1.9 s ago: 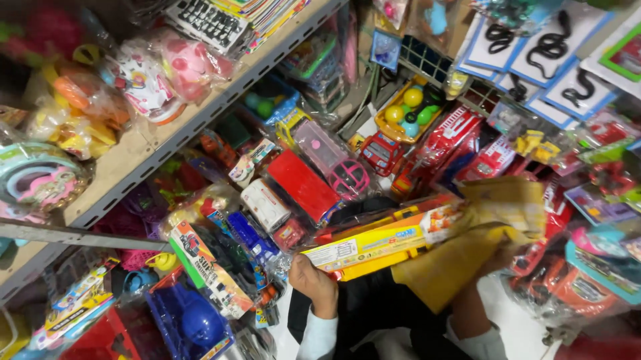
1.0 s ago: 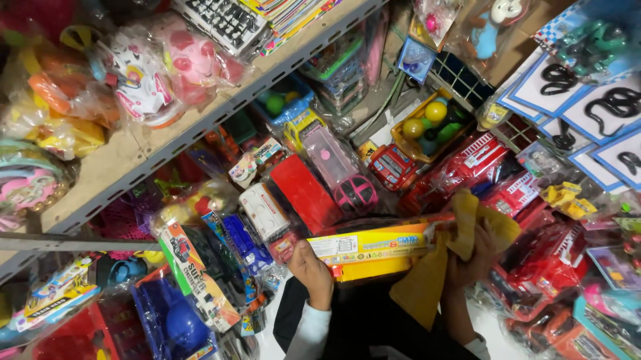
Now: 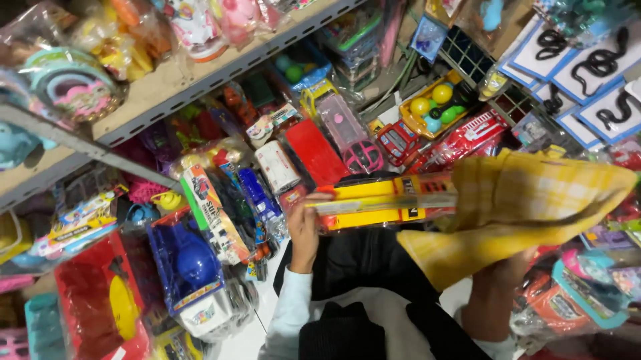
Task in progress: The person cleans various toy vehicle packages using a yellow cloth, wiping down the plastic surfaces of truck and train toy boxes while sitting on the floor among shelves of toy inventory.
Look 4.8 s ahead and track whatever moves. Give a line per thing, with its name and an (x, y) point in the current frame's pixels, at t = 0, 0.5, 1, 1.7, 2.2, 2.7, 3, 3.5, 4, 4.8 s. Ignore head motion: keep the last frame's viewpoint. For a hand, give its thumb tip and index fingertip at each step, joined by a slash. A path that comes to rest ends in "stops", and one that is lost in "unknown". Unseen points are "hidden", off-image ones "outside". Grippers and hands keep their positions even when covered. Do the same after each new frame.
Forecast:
packaged yellow and orange toy train: (391, 202) (375, 208) (373, 204) (370, 205) (393, 197) (373, 205) (369, 203) (372, 205) (380, 205) (392, 206)
yellow cloth: (521, 210) (416, 222) (505, 235) (418, 180) (330, 201) (431, 182) (433, 182) (448, 180) (456, 190) (428, 194)
left hand: (311, 203)/(324, 202) (303, 218)/(316, 214) (284, 203)/(297, 200) (282, 211)/(294, 214) (289, 208)/(302, 213) (284, 207)/(296, 204) (281, 206)/(295, 200) (288, 204)/(301, 206) (297, 205)/(311, 207) (314, 198)/(325, 196)
right hand: (409, 233)/(419, 207) (429, 224)/(428, 211) (543, 231)/(554, 211) (412, 191)/(440, 181) (318, 228)/(333, 180) (401, 188)/(428, 158) (399, 190)/(410, 163) (446, 191)/(461, 173) (442, 211)/(453, 198) (416, 209)/(425, 186)

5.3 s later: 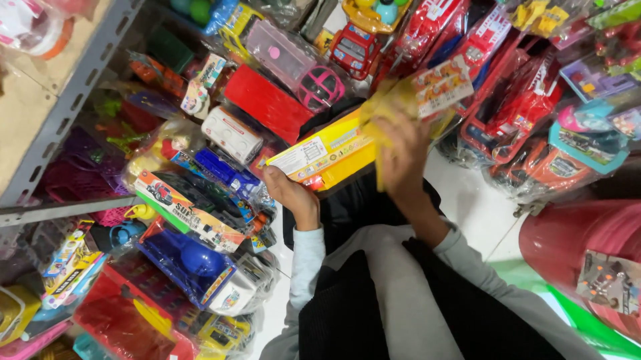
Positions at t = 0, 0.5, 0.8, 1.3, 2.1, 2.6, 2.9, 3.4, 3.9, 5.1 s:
packaged yellow and orange toy train: (356, 142) (375, 132) (381, 129) (369, 132) (361, 135) (368, 114) (383, 126) (406, 123) (358, 153) (357, 167)
yellow cloth: (389, 115) (423, 137) (304, 166) (463, 90) (428, 134) (382, 135) (521, 119) (313, 183) (383, 88) (336, 128)
left hand: (269, 169)/(279, 158) (267, 166)/(282, 158) (273, 168)/(290, 159) (270, 167)/(283, 161) (260, 175)/(270, 158) (300, 178)/(305, 170) (311, 207)/(319, 201) (340, 223)/(349, 210) (333, 219)/(341, 209) (341, 193)/(293, 156)
right hand: (388, 140)/(382, 117) (420, 145)/(434, 124) (318, 193)/(301, 175) (459, 85)/(471, 56) (438, 123)/(461, 99) (382, 165)/(372, 145) (529, 116)/(561, 103) (339, 197)/(313, 176) (386, 118)/(385, 93) (354, 136)/(352, 123)

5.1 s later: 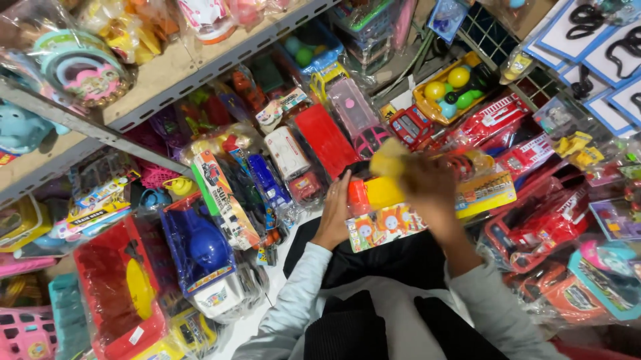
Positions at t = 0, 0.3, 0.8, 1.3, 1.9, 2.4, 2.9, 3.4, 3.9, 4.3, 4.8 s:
packaged yellow and orange toy train: (396, 200) (420, 208) (419, 230) (408, 195) (424, 193) (399, 198) (412, 184) (382, 195) (400, 172) (379, 194) (387, 191)
yellow cloth: (391, 162) (429, 154) (419, 175) (519, 205) (371, 185) (466, 180) (364, 187) (428, 169) (390, 195) (454, 162) (427, 203)
left hand: (373, 218)/(347, 172) (372, 237)/(368, 206) (358, 245)/(356, 216) (355, 187)/(351, 174) (347, 183)/(347, 172) (341, 176)/(344, 173) (330, 188)/(339, 184) (322, 187)/(338, 184) (308, 198)/(322, 194) (306, 198)/(318, 191) (334, 208)/(344, 206)
right hand: (403, 174)/(405, 163) (434, 161)/(450, 156) (427, 181)/(418, 170) (521, 216)/(514, 204) (375, 214)/(376, 186) (461, 198)/(476, 180) (364, 212)/(368, 185) (410, 186)/(418, 166) (394, 226)/(383, 197) (456, 181)/(465, 158) (416, 218)/(440, 205)

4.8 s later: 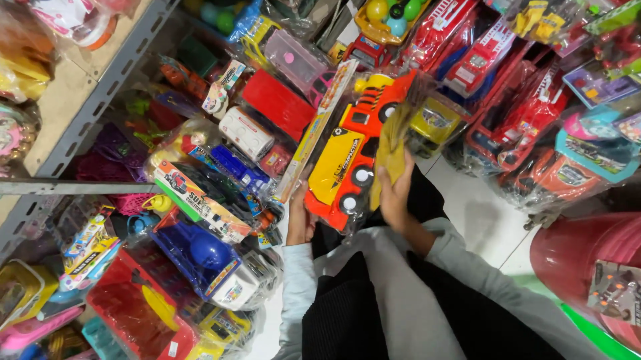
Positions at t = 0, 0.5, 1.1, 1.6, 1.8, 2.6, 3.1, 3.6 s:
packaged yellow and orange toy train: (351, 148) (333, 147) (329, 148) (328, 134) (334, 132) (457, 148) (473, 160) (434, 163)
yellow cloth: (391, 148) (360, 152) (363, 100) (351, 187) (342, 201) (476, 247) (494, 261) (507, 223)
left hand: (303, 185)/(314, 178) (297, 187)/(314, 176) (300, 188)/(317, 178) (296, 189)/(313, 179) (301, 190)/(314, 181) (369, 219)/(382, 200) (382, 224)/(391, 202) (342, 223)/(352, 204)
right hand: (384, 166)/(404, 144) (368, 171)/(373, 148) (365, 116)/(366, 86) (361, 212)/(357, 186) (349, 233)/(338, 202) (450, 264)/(491, 252) (493, 283)/(505, 267) (491, 255)/(518, 234)

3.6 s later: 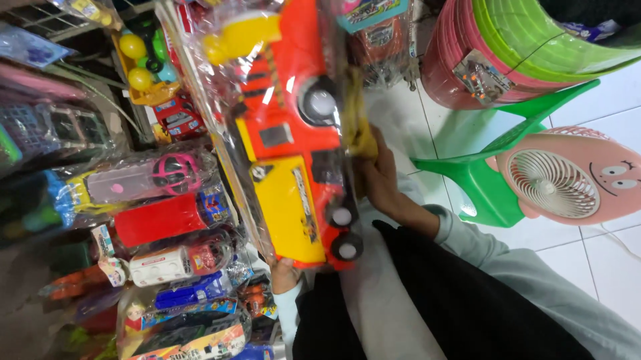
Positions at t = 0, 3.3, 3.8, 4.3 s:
packaged yellow and orange toy train: (280, 140) (204, 170) (206, 180) (199, 184)
yellow cloth: (359, 120) (310, 193) stops
left hand: (277, 249)/(272, 227) (234, 227)/(200, 214) (238, 232)/(204, 215) (237, 241)/(198, 221)

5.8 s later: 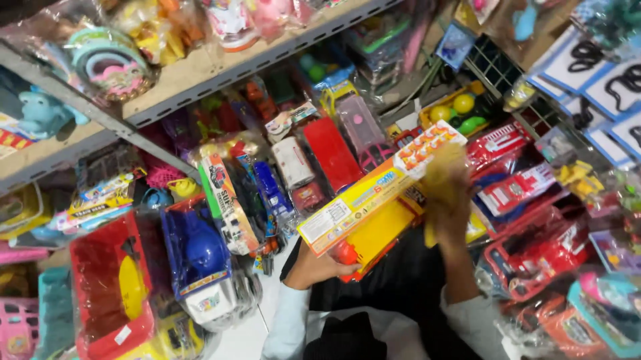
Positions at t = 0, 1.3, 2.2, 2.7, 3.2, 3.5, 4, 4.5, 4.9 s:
packaged yellow and orange toy train: (379, 208) (404, 202) (398, 198) (387, 174) (394, 225) (393, 209) (465, 138) (448, 129) (467, 106)
yellow cloth: (443, 185) (456, 163) (466, 205) (376, 255) (366, 262) (360, 266) stops
left hand: (359, 269)/(350, 227) (368, 257)/(372, 206) (369, 253)/(366, 218) (352, 227)/(346, 212) (314, 246)/(340, 177) (353, 146)/(365, 121) (386, 93)/(386, 90) (404, 97)/(402, 92) (406, 95)/(405, 87)
right hand: (431, 202)/(450, 175) (425, 169)/(438, 140) (475, 192)/(481, 178) (388, 270)/(378, 250) (487, 236)/(503, 195) (462, 253)/(460, 227) (462, 167)/(471, 165) (425, 161)/(435, 149) (446, 123)/(457, 123)

